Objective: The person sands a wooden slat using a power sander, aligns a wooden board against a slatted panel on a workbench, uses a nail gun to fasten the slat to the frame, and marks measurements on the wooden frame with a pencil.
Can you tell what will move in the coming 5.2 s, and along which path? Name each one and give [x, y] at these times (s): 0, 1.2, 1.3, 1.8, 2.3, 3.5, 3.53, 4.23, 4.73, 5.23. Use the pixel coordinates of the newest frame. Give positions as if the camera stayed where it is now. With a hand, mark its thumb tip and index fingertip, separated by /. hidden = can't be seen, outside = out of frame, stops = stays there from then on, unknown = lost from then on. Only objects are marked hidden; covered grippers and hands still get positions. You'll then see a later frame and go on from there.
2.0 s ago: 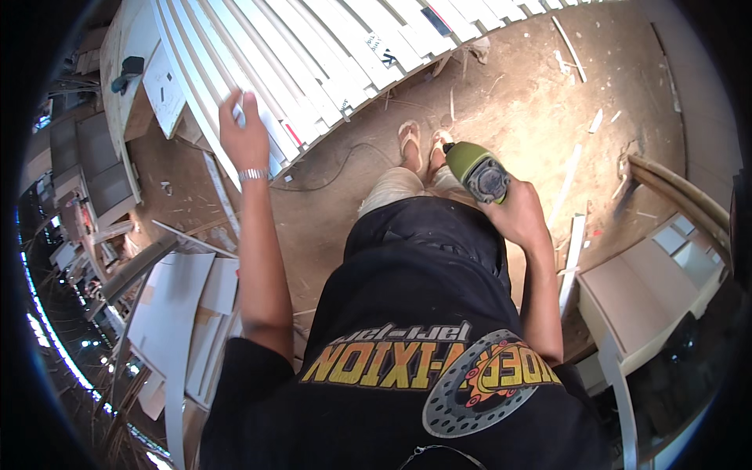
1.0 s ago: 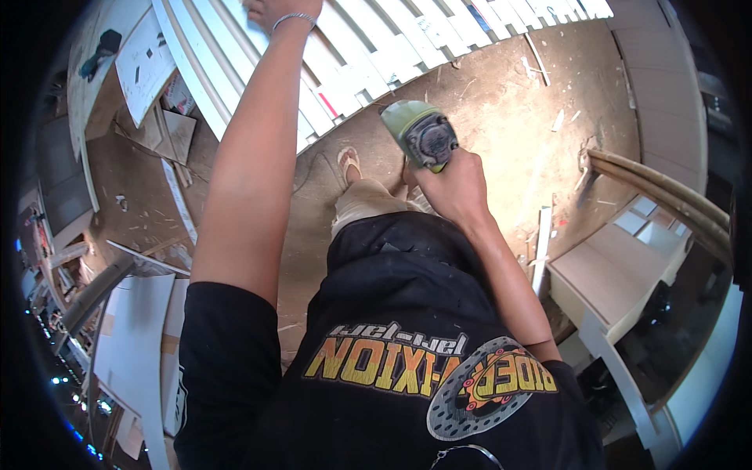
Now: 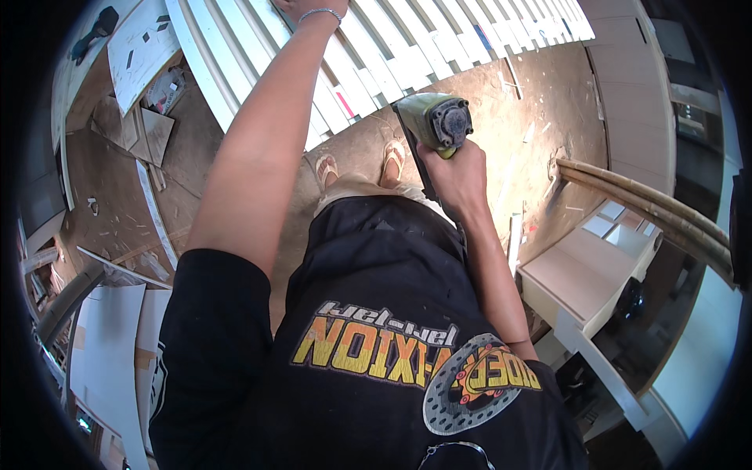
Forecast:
green pneumatic nail gun: [432, 129] [435, 99] [433, 98] [430, 99] [432, 124] [401, 104] [402, 104] [407, 103] [372, 160] [357, 148]
left hand: outside outside [329, 1]/outside [328, 1]/outside [313, 1]/outside [315, 3]/outside [317, 3]/outside [312, 5]/outside [265, 39]/[220, 38] [265, 30]/[225, 33]
right hand: [423, 147]/[434, 151] [424, 115]/[437, 136] [421, 113]/[435, 135] [419, 118]/[436, 133] [425, 144]/[434, 155] [393, 124]/[410, 140] [391, 123]/[409, 138] [396, 124]/[414, 138] [368, 185]/[381, 179] [344, 178]/[360, 182]

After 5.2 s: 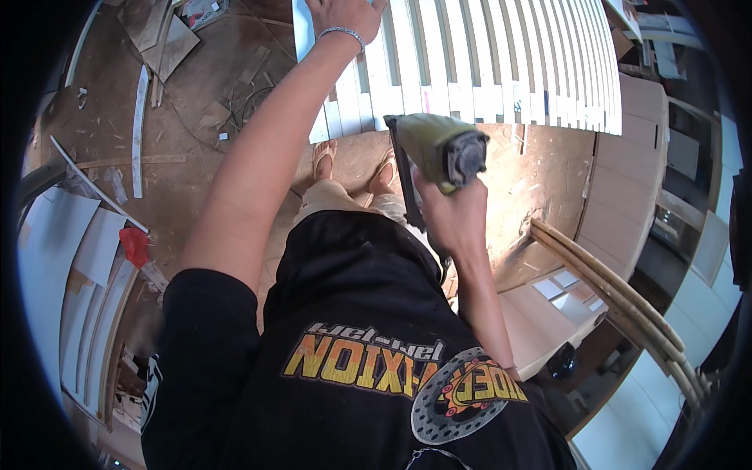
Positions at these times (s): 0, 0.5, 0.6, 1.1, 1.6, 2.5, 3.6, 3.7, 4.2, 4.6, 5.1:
green pneumatic nail gun: [437, 153] [425, 123] [425, 123] [428, 129] [417, 136] [395, 162] [386, 135] [388, 134] [444, 180] [542, 230] [547, 214]
left hand: outside outside outside [368, 5]/outside [354, 52]/[322, 61] [350, 55]/[331, 56] [353, 55]/[333, 57] [350, 55]/[331, 56] [336, 51]/[316, 40] [486, 107]/[488, 85] [492, 124]/[470, 101]
right hand: [417, 174]/[421, 183] [411, 143]/[422, 157] [411, 143]/[422, 157] [413, 148]/[426, 159] [401, 158]/[411, 168] [379, 186]/[394, 188] [372, 164]/[388, 174] [375, 165]/[394, 171] [444, 210]/[448, 195] [537, 230]/[532, 231] [546, 209]/[542, 212]

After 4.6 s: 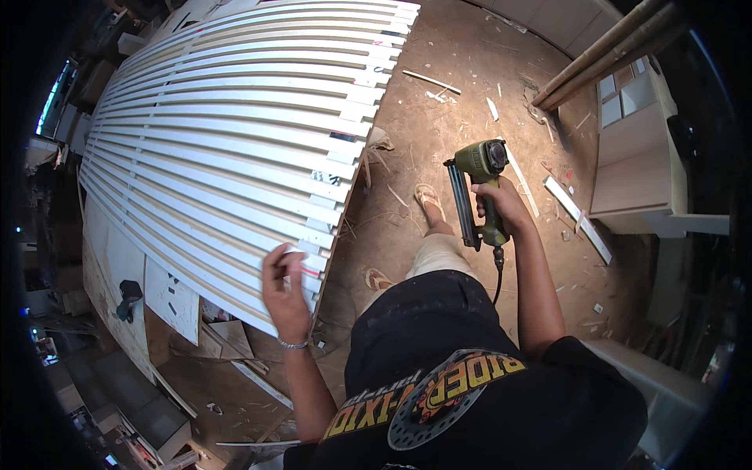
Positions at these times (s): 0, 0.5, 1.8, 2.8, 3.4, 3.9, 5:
green pneumatic nail gun: [478, 179] [490, 136] [529, 145] [500, 149] [485, 159] hidden [354, 416]
long thin wooden strip: hidden [369, 154] [378, 150] [232, 296] stops
left hand: [294, 264]/[284, 248] [377, 168]/[354, 177] [302, 184]/[318, 177] [340, 158]/[346, 166] [404, 251]/[395, 261] [419, 406]/[421, 410] [362, 416]/[371, 416]
right hand: [472, 189]/[475, 191] [484, 132]/[487, 138] [524, 143]/[527, 149] [502, 158]/[504, 163] [487, 169]/[490, 171] [504, 230]/[508, 230] [430, 256]/[433, 256]

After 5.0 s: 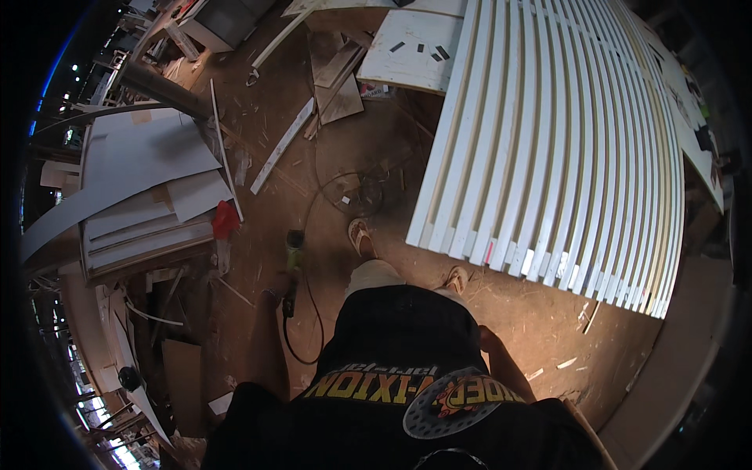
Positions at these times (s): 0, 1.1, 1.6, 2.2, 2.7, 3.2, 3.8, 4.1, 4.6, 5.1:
green pneumatic nail gun: [293, 258] outside outside outside outside outside stops
bunch of small dark spacer pieces: [425, 51] [425, 51] [440, 55] [433, 62] [430, 68] [420, 62] [415, 74] [424, 67] [415, 60] [413, 69]
left hand: [298, 272]/[298, 279] outside [324, 0]/outside outside outside [394, 57]/[409, 55] [398, 62]/[401, 57] [415, 56]/[427, 56] [410, 58]/[418, 58] [411, 62]/[417, 59]
right hand: [466, 331]/[463, 332] [396, 165]/[398, 177] [430, 59]/[451, 53] [429, 63]/[438, 64] [428, 65]/[437, 68] [420, 69]/[429, 76] [415, 73]/[417, 74] [434, 72]/[439, 71] [445, 61]/[450, 61] [424, 70]/[422, 71]

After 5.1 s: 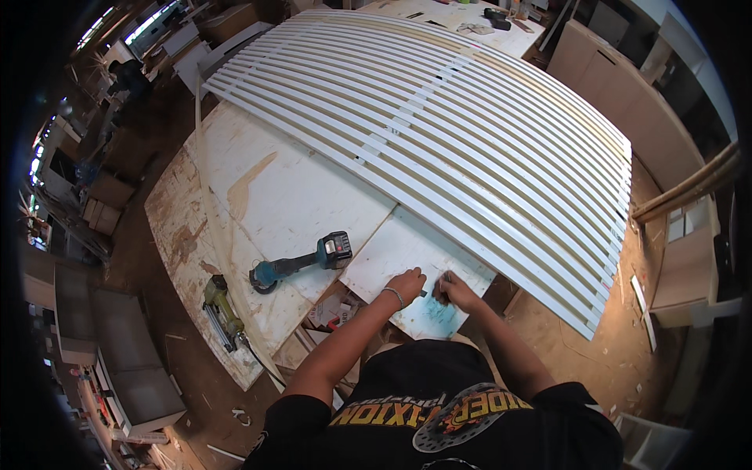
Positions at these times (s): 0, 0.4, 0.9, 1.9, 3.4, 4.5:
bunch of small dark spacer pieces: [430, 294] [444, 324] [474, 314] [594, 316] [625, 150] [558, 79]
left hand: [417, 293]/[417, 284] [436, 311]/[438, 309] [489, 306]/[498, 315] [622, 295]/[627, 304] [638, 125]/[640, 126] [569, 54]/[569, 56]
right hand: [440, 284]/[437, 287] [464, 324]/[462, 324] [492, 329]/[497, 320] [640, 311]/[642, 301] [646, 130]/[638, 117] [583, 58]/[572, 54]

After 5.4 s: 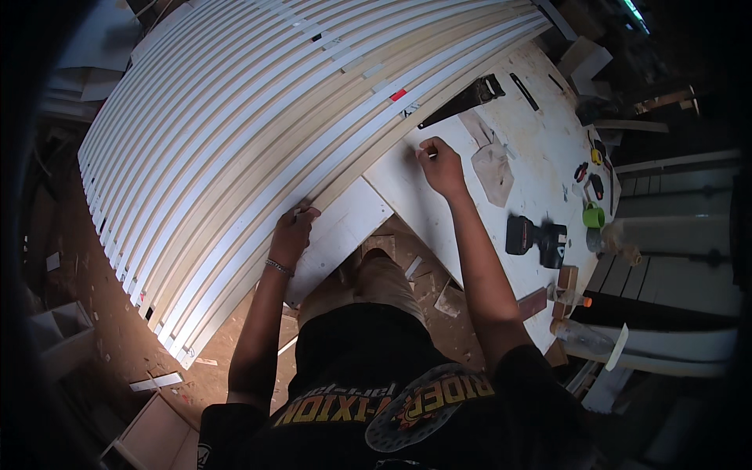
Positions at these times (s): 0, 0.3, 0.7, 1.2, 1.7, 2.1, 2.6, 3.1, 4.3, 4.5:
bunch of small dark spacer pieces: [298, 213] [269, 217] [301, 221] [256, 249] [246, 251] [254, 231] [288, 214] [270, 224] hidden hidden
black-and-white patterned spacer: [410, 110] [406, 112] [378, 134] [302, 200] [302, 200] [302, 200] [302, 200] [302, 200] [309, 196] hidden
red spacer block: [397, 95] [397, 95] [397, 95] [397, 95] [388, 107] [361, 132] stops
white spacer block: [383, 83] [383, 83] [383, 83] [383, 83] [383, 83] [378, 85] [327, 126] [327, 126] [324, 135] [278, 173]
white spacer block: [371, 70] [371, 70] [371, 70] [371, 70] [371, 70] [371, 70] [371, 70] [323, 110] [304, 119] [304, 119]
left hand: [311, 213]/[317, 218] [286, 205]/[291, 210] [312, 213]/[315, 220] [265, 236]/[263, 238] [254, 239]/[252, 242] [264, 220]/[259, 220] [301, 209]/[285, 198] [286, 223]/[269, 212] [313, 207]/[302, 205] [319, 194]/[304, 190]
right hand: [420, 153]/[423, 150] [413, 108]/[421, 107] [384, 129]/[389, 131] [343, 157]/[350, 155] [385, 110]/[395, 106] [388, 87]/[393, 86] [351, 96]/[355, 97] [337, 97]/[342, 98] [330, 130]/[333, 123] [292, 162]/[295, 159]

